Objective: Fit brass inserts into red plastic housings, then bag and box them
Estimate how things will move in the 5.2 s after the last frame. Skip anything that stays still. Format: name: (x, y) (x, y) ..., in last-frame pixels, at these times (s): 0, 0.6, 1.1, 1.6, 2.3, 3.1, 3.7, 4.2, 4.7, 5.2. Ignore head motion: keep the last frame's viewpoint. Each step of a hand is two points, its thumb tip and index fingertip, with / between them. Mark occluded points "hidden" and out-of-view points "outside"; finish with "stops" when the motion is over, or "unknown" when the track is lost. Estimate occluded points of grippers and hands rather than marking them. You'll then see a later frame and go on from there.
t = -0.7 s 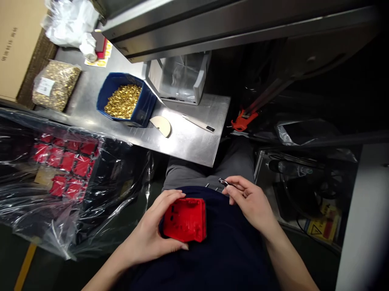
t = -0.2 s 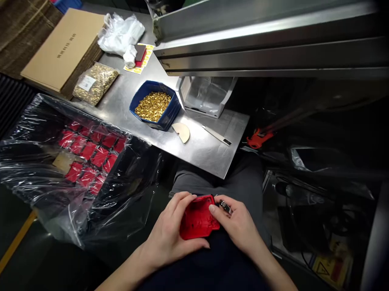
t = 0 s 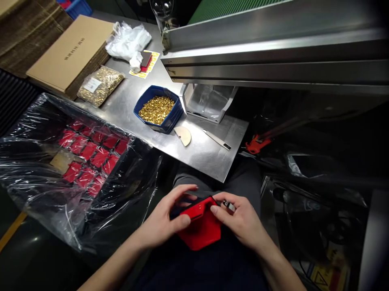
red and black plastic housing: (199, 223) (195, 243) (199, 247) (197, 248) (196, 250) (200, 242) (201, 236) stops
small metal clippers: (229, 205) (225, 178) (213, 220) (202, 218) (201, 219) (210, 226) (200, 234) (200, 237) (202, 230) (199, 232)
left hand: (192, 222)/(197, 191) (187, 218)/(219, 221) (191, 236)/(214, 226) (194, 235)/(214, 228) (195, 237)/(215, 242) (193, 256)/(210, 211) outside/(209, 210) (200, 290)/(207, 210) outside/(211, 212) outside/(210, 214)
right hand: (210, 207)/(207, 205) (225, 180)/(226, 177) (221, 229)/(216, 220) (213, 230)/(204, 216) (213, 230)/(204, 217) (213, 238)/(214, 226) (201, 245)/(201, 238) (202, 243)/(199, 245) (208, 242)/(204, 229) (206, 244)/(200, 232)

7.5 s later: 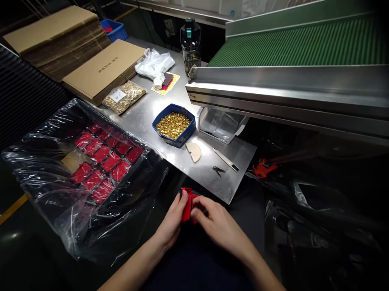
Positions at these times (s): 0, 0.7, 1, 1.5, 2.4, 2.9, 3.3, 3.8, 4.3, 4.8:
red and black plastic housing: (189, 205) (171, 206) (165, 213) (164, 202) (193, 243) (200, 254) (196, 252) stops
beige half-round pad: (194, 151) (194, 151) (194, 151) (203, 177) (219, 219) (206, 272) (211, 257) (207, 255) stops
left hand: (187, 193)/(196, 196) (157, 188)/(178, 179) (151, 191)/(173, 188) (145, 191)/(159, 183) (193, 215)/(204, 208) (198, 214)/(209, 212) (197, 215)/(207, 215) stops
right hand: (193, 206)/(192, 207) (182, 213)/(175, 211) (192, 167)/(195, 165) (191, 175)/(191, 173) (214, 221)/(205, 209) (215, 285)/(216, 284) (216, 277)/(217, 277) (215, 272)/(214, 269) (213, 273)/(211, 269) (211, 271)/(209, 268)

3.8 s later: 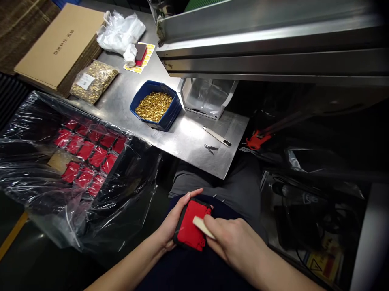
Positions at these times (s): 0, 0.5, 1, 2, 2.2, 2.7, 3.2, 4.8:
red and black plastic housing: (193, 225) (193, 225) (192, 226) (188, 226) (189, 227) (195, 227) (194, 225) (176, 225)
beige half-round pad: (204, 228) (203, 229) (202, 227) (199, 226) (200, 237) (213, 242) (197, 237) (189, 135)
left hand: (190, 193)/(201, 191) (190, 195)/(201, 192) (189, 195)/(200, 193) (187, 196)/(197, 193) (189, 196)/(198, 193) (196, 194)/(207, 196) (197, 194)/(207, 196) (161, 199)/(189, 192)
right hand: (212, 241)/(211, 239) (210, 242)/(208, 239) (208, 241)/(206, 239) (206, 240)/(204, 236) (207, 242)/(208, 240) (212, 248)/(216, 247) (201, 249)/(212, 247) (206, 125)/(210, 122)

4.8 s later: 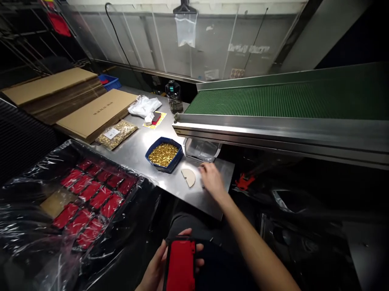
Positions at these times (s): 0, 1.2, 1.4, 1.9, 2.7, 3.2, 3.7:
red and black plastic housing: (181, 265) (167, 251) (167, 252) (165, 239) (171, 247) (179, 233) hidden
orange air blow gun: (244, 182) (215, 242) (207, 257) (211, 235) (212, 253) (259, 208) (245, 184)
left hand: (168, 236)/(191, 230) (158, 237)/(173, 234) (160, 240)/(172, 240) (171, 256)/(168, 221) (169, 232)/(176, 233) (178, 221)/(184, 218) unknown

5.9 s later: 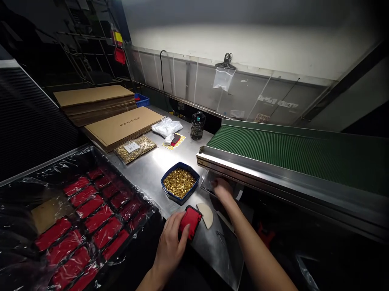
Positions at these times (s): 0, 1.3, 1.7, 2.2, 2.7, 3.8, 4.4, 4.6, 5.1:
red and black plastic housing: (190, 222) (192, 222) (192, 222) (192, 222) (192, 222) (193, 281) (201, 286) outside outside
small clear plastic bag: hidden outside outside (266, 283) outside (187, 289) outside outside outside
left hand: (190, 226)/(188, 212) (267, 270)/(266, 258) (264, 290)/outside (250, 276)/(255, 277) outside (183, 259)/(179, 275) (200, 290)/outside outside (196, 275)/(193, 253)

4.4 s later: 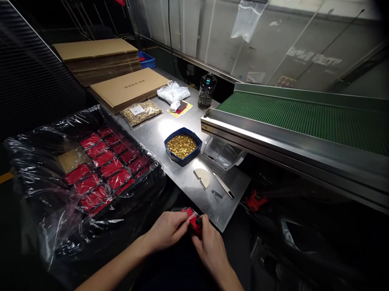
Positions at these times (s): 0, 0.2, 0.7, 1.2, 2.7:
red and black plastic housing: (192, 221) (194, 231) (190, 233) (196, 243) (207, 238)
small clear plastic bag: (188, 224) (191, 233) (188, 235) (197, 247) (213, 248)
left hand: (190, 222)/(186, 231) (195, 225)/(191, 232) (188, 213)/(188, 201) (193, 229)/(197, 223) (202, 236)/(199, 244)
right hand: (199, 237)/(196, 227) (189, 245)/(193, 230) (198, 249)/(205, 214) (217, 253)/(214, 250) (238, 271)/(233, 269)

